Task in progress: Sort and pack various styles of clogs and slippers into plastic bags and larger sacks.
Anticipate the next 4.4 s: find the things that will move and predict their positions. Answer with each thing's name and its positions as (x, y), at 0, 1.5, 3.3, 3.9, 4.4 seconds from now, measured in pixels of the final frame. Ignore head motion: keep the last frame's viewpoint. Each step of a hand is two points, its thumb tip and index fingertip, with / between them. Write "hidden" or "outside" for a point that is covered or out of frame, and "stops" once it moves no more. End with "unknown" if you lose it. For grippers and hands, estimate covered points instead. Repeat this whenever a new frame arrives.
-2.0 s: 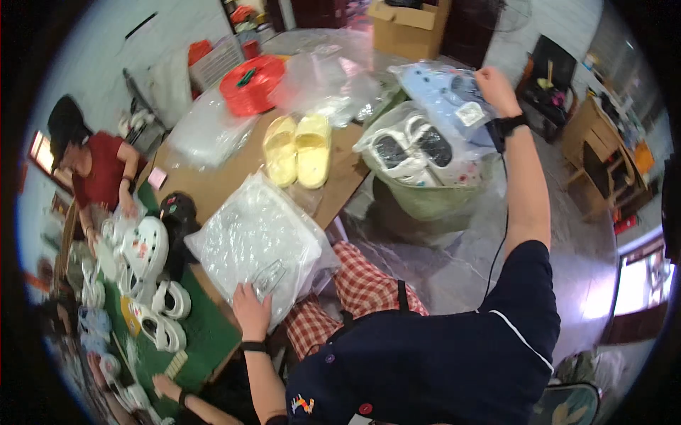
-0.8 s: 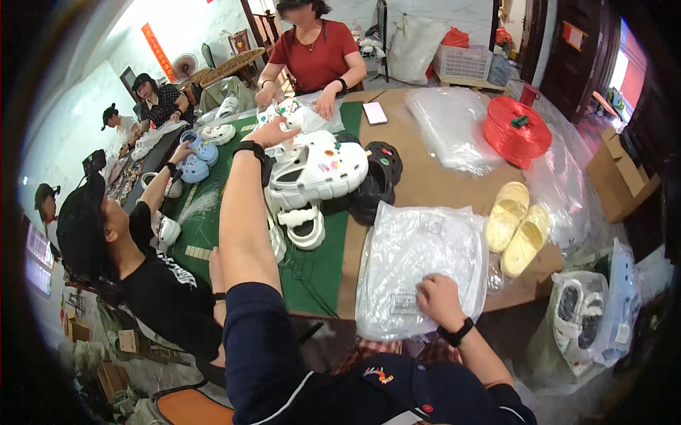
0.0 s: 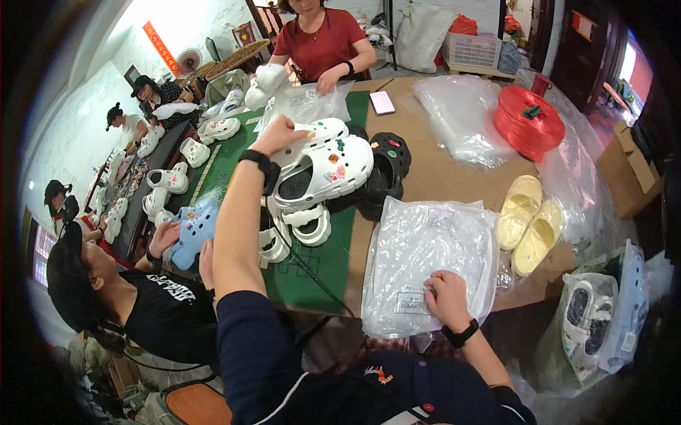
pair of white clogs with colorful charms: (319, 161) (440, 254) (517, 305) (468, 359) (455, 342)
clear plastic bag with printed label: (431, 266) (431, 266) (431, 266) (437, 257) (448, 256)
left hand: (308, 137)/(293, 132) (439, 273)/(427, 250) (422, 300)/(420, 282) (421, 301)/(419, 295) (430, 310)/(432, 305)
right hand: (430, 292)/(430, 286) (468, 274)/(478, 261) (535, 316)/(535, 298) (484, 370)/(482, 357) (468, 354)/(471, 344)

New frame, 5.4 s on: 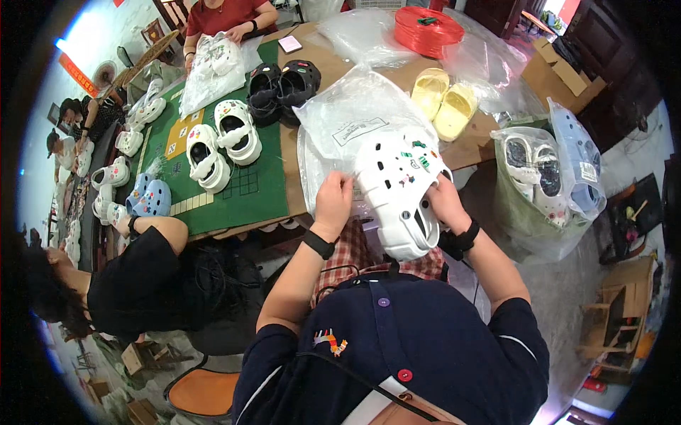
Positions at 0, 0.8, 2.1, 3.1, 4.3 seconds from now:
pair of white clogs with colorful charms: (402, 189) (404, 167) (403, 105) (416, 94) (429, 89)
clear plastic bag with printed label: (360, 125) (347, 115) (396, 78) (417, 70) (420, 108)
left hand: (349, 182)/(346, 180) (366, 210)/(360, 210) (431, 152)/(440, 127) (362, 114)/(357, 100) (384, 187)/(383, 168)
right hand: (423, 185)/(418, 171) (412, 171)/(417, 168) (413, 140)/(416, 130) (457, 109)/(443, 92) (410, 86)/(409, 79)

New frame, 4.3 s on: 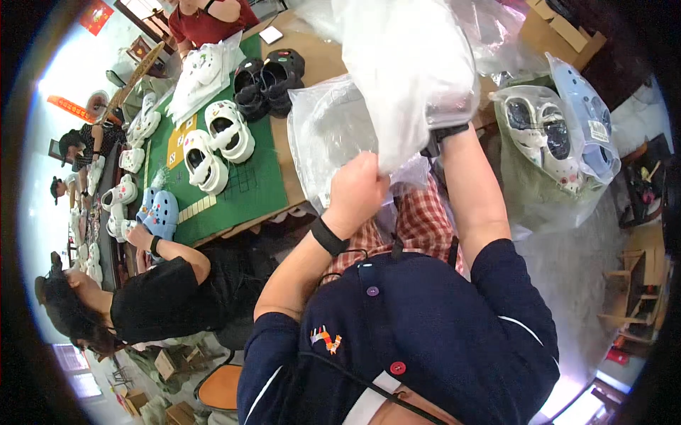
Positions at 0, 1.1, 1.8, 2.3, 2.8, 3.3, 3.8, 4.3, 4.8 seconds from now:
pair of white clogs with colorful charms: (410, 58) (344, 117) (350, 119) (362, 114) stops
clear plastic bag with printed label: (404, 80) (351, 126) (358, 128) (367, 130) (368, 138) (364, 131) stops
left hand: (374, 169)/(369, 149) (402, 134)/(396, 110) (439, 162)/(442, 148) (354, 168)/(340, 139) (331, 182)/(328, 156) (372, 149)/(357, 116) (391, 148)/(380, 119) (390, 152)/(380, 114) (392, 152)/(384, 115)
right hand: (388, 59)/(387, 52) (341, 131)/(348, 128) (348, 118)/(363, 99) (371, 197)/(364, 171) (432, 167)/(429, 150) (391, 134)/(404, 98) (397, 131)/(406, 106) (394, 110)/(406, 85) (389, 113)/(395, 92)

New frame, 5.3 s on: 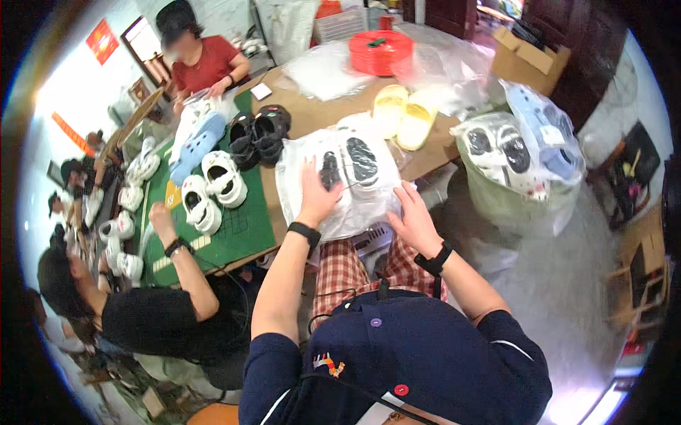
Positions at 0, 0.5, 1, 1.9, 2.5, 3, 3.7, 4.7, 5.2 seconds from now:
pair of white clogs with colorful charms: (346, 161) (346, 161) (346, 161) (346, 161) (348, 160) (372, 132) (369, 175) (430, 159) (428, 130)
clear plastic bag with printed label: (346, 178) (346, 178) (346, 178) (346, 178) (351, 179) (382, 143) (372, 188) (436, 171) (433, 141)
pair of black clogs with charms: (259, 136) (259, 136) (259, 136) (259, 136) (259, 136) (259, 136) (268, 136) (320, 162) (333, 180)
left hand: (341, 185)/(316, 157) (312, 201)/(307, 194) (338, 181)/(307, 160) (304, 164)/(289, 161) (313, 178)/(308, 172) (336, 195)/(315, 178) (259, 133)/(254, 135) (314, 159)/(305, 159) (330, 179)/(321, 180)
right hand: (392, 211)/(399, 186) (331, 173)/(352, 142) (397, 123)/(409, 127) (357, 151)/(372, 150) (350, 159)/(358, 156) (395, 113)/(391, 115) (386, 173)/(390, 174) (446, 230)/(434, 224) (410, 221)/(398, 221)

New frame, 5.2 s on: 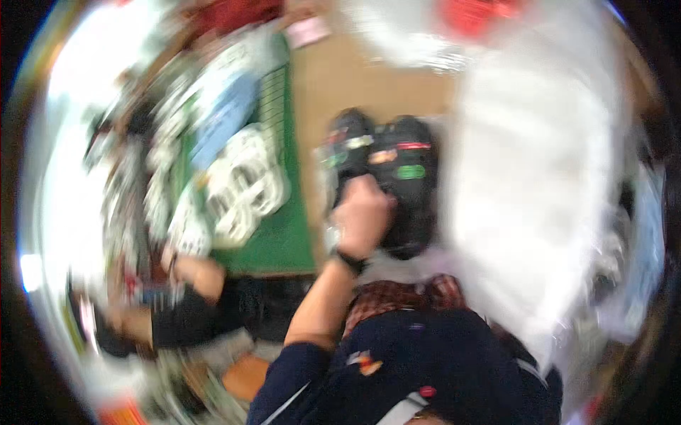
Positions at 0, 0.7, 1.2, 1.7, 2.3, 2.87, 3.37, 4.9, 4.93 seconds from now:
pair of white clogs with colorful charms: (527, 175) hidden hidden hidden (611, 238) (588, 182) (555, 160) (626, 184) (626, 187)
clear plastic bag with printed label: (527, 191) hidden hidden hidden (611, 238) (588, 182) (555, 160) (626, 184) (626, 187)
pair of black clogs with charms: (383, 178) (405, 191) stops
bagged pair of light blue clogs: (638, 250) (638, 250) (638, 250) (638, 250) (638, 250) (638, 250) (609, 273) (639, 304) (636, 309)
green woven sack of bagged shoes: (588, 276) (588, 276) (594, 253) (583, 294) (616, 273) (602, 250) (577, 238) (619, 281) (615, 283)
left hand: (378, 193)/(367, 191) (500, 213)/(498, 173) (581, 166)/(567, 157) (609, 178)/(606, 187) (613, 186)/(605, 189) (569, 186)/(561, 181) (514, 199)/(509, 199) (555, 294)/(544, 297) (565, 297)/(553, 302)

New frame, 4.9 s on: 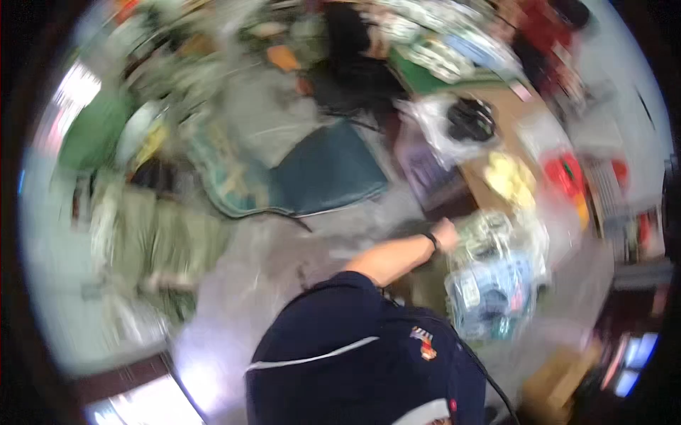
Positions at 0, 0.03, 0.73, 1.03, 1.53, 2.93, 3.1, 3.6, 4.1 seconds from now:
pair of white clogs with colorful charms: (529, 242) (528, 241) (502, 232) (494, 223) (493, 242) (354, 268) (291, 287) (235, 338) (206, 313)
clear plastic bag with printed label: (529, 242) (528, 241) (502, 232) (494, 223) (493, 242) (352, 267) (289, 287) (235, 338) (206, 313)
bagged pair of light blue clogs: (492, 295) (488, 294) (471, 289) (462, 282) (467, 298) (422, 316) (375, 327) (306, 359) (273, 341)
green woven sack of bagged shoes: (484, 271) (479, 270) (451, 273) (446, 267) (446, 274) (377, 298) (333, 313) (292, 340) (265, 327)
left hand: (438, 238)/(430, 234) (441, 247)/(431, 241) (416, 227)/(420, 228) (413, 216)/(407, 223) (402, 232)/(404, 242) (362, 380)/(364, 370) (322, 397)/(326, 387) (288, 419)/(289, 411) (238, 378)/(242, 371)
right hand: (458, 298)/(454, 302) (459, 310)/(455, 313) (512, 321)/(504, 321) (499, 308)/(494, 310) (497, 302)/(492, 303) (422, 221)/(419, 226) (380, 234)/(377, 241) (318, 275)/(322, 275) (281, 255)/(290, 252)

